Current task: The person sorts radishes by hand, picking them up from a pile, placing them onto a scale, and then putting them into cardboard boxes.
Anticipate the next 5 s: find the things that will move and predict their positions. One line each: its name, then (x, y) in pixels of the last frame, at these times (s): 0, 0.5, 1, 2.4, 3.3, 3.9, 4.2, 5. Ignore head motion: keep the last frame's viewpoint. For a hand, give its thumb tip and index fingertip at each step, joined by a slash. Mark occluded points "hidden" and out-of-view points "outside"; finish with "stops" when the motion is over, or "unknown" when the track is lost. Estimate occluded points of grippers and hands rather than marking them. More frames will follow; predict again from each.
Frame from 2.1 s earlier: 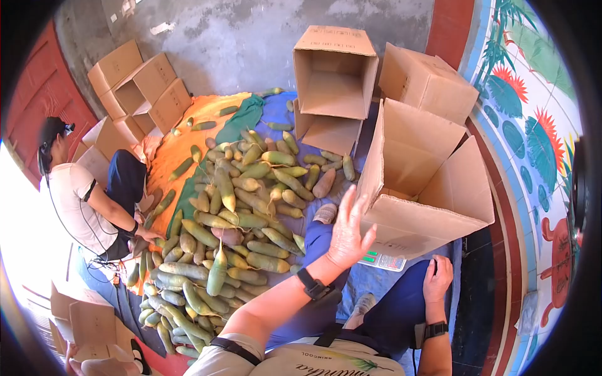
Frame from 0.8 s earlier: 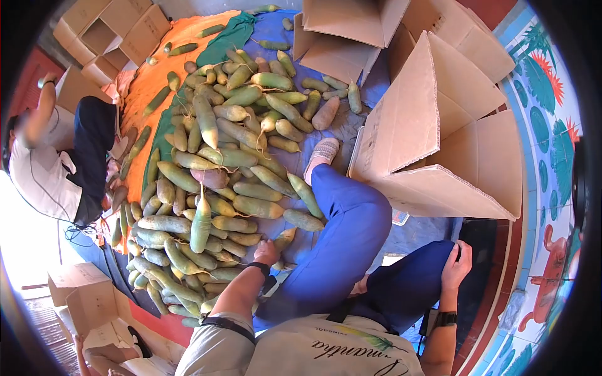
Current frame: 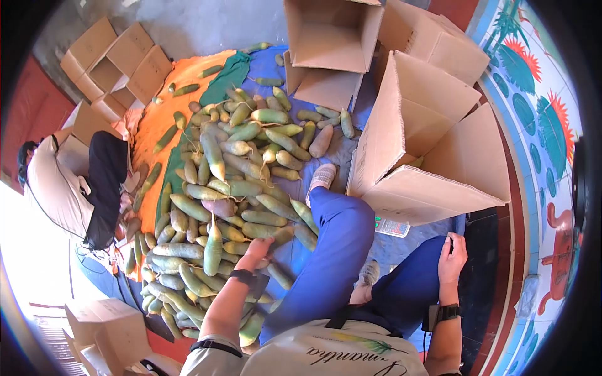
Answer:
pale green radish with long root: (279, 237) (306, 191) (385, 257) (475, 186) hidden hidden hidden hidden
stubby green radish: hidden hidden hidden (312, 242) (307, 253) (319, 208) (400, 254) (486, 174)
left hand: (276, 239)/(272, 246) (277, 215)/(291, 211) (368, 254)/(372, 254) (301, 241)/(301, 229) (312, 257)/(296, 249) (309, 232)/(298, 210) (384, 272)/(374, 252) (405, 229)/(400, 185)
right hand: (450, 239)/(451, 236) (452, 248)/(454, 241) (423, 284)/(433, 276) (485, 178)/(489, 190) (486, 174)/(482, 183) (452, 227)/(458, 210) (422, 270)/(431, 235) (498, 182)/(506, 168)

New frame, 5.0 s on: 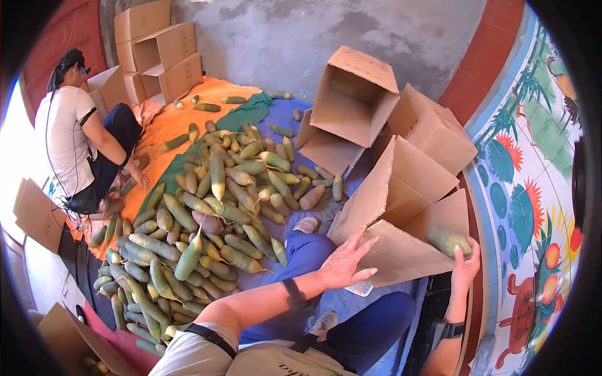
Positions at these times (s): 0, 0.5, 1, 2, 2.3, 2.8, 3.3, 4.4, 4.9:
left hand: (373, 272)/(376, 237) (371, 274)/(379, 239) (367, 274)/(375, 240) (361, 262)/(374, 239) (362, 262)/(374, 239) (365, 258)/(371, 235) (360, 257)/(370, 235) (360, 266)/(368, 240) (253, 246)/(247, 228)
right hand: (458, 247)/(467, 237) (437, 245)/(440, 238) (441, 265)/(450, 255) (394, 306)/(406, 302) (398, 308)/(409, 305) outside outside outside (422, 323)/(422, 321)

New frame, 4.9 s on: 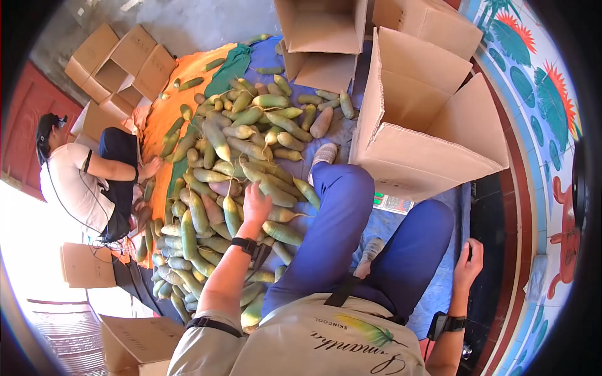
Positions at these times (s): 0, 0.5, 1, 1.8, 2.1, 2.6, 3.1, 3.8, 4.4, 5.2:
large long green radish: (269, 186) (269, 186) (269, 186) (277, 197) (268, 131) (412, 198) (455, 195) (461, 129) (427, 124) hidden
left hand: (269, 195)/(258, 180) (270, 212)/(260, 196) (247, 178)/(247, 172) (263, 211)/(250, 207) (250, 178)/(237, 173) (343, 215)/(336, 185) (383, 187)/(380, 143) (393, 175)/(391, 133) (394, 174)/(390, 132) (380, 167)/(375, 130)
right hand: (469, 245)/(468, 241) (444, 206)/(444, 201) (433, 204)/(435, 198) (437, 207)/(440, 205) (439, 206)/(442, 205) (461, 224)/(490, 186) (505, 230)/(508, 202) (471, 130)/(483, 124) (463, 115)/(465, 114) (441, 206)/(445, 199)

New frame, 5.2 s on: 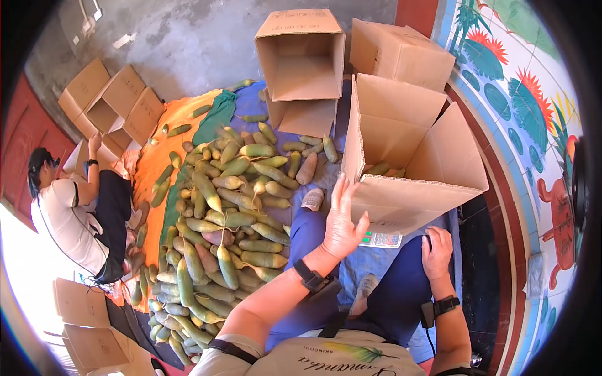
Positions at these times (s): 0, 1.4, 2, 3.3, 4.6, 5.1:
slender green radish: hidden (307, 250) (300, 259) (393, 264) (469, 177) (445, 169)
left hand: (364, 214)/(357, 181) (293, 238)/(296, 230) (301, 266)/(290, 264) (365, 295)/(360, 270) (351, 240)/(348, 215) (354, 243)/(351, 218)
right hand: (426, 238)/(429, 231) (431, 237)/(432, 230) (429, 237)/(431, 230) (430, 262)/(435, 241) (486, 189)/(496, 175) (452, 167)/(460, 154)

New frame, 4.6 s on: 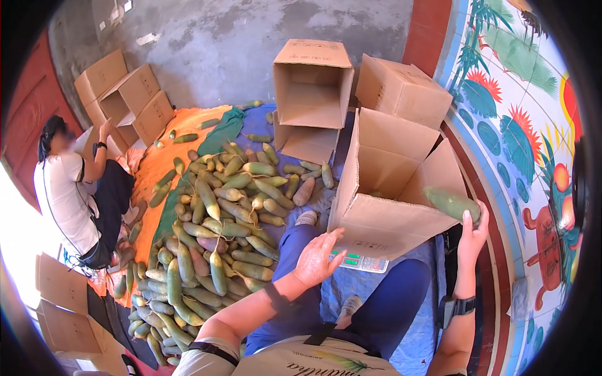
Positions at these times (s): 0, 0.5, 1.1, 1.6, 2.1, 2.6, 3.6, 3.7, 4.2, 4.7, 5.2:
slender green radish: (452, 204) (431, 197) hidden hidden hidden hidden hidden hidden hidden hidden hidden
left hand: (341, 252)/(340, 229) (343, 254)/(343, 231) (344, 255)/(344, 232) (345, 255)/(342, 233) (343, 256)/(346, 236) (357, 254)/(361, 233) (247, 265)/(239, 250) (247, 269)/(238, 255) (250, 290)/(242, 279) (248, 281)/(246, 272) (243, 278)/(240, 279)
right hand: (467, 213)/(477, 201) (437, 195)/(446, 184) (438, 197)/(440, 191) (423, 252)/(428, 245) (413, 269)/(421, 262) (433, 344)/(435, 345) (427, 286)/(427, 283) (427, 285)/(427, 282) (422, 268)/(423, 264) (403, 261)/(404, 255) (406, 266)/(411, 257)

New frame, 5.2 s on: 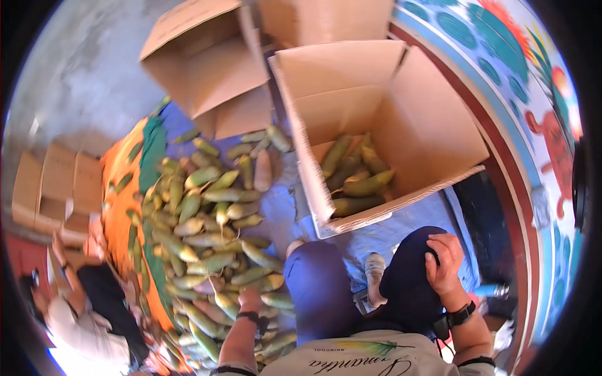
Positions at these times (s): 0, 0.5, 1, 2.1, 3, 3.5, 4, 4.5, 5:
left hand: (256, 295)/(255, 296) (261, 300)/(252, 300) (250, 307)/(242, 307) (242, 311)/(230, 304) (251, 300)/(245, 292) (252, 296)/(240, 286) (259, 296)/(245, 287) (272, 296)/(261, 287) (284, 290)/(274, 282)
right hand: (427, 252)/(432, 242) (418, 268)/(427, 256) (376, 268)/(382, 258) (417, 265)/(421, 264) (404, 265)/(409, 263) (411, 266)/(416, 263) (419, 262)/(423, 260) unknown

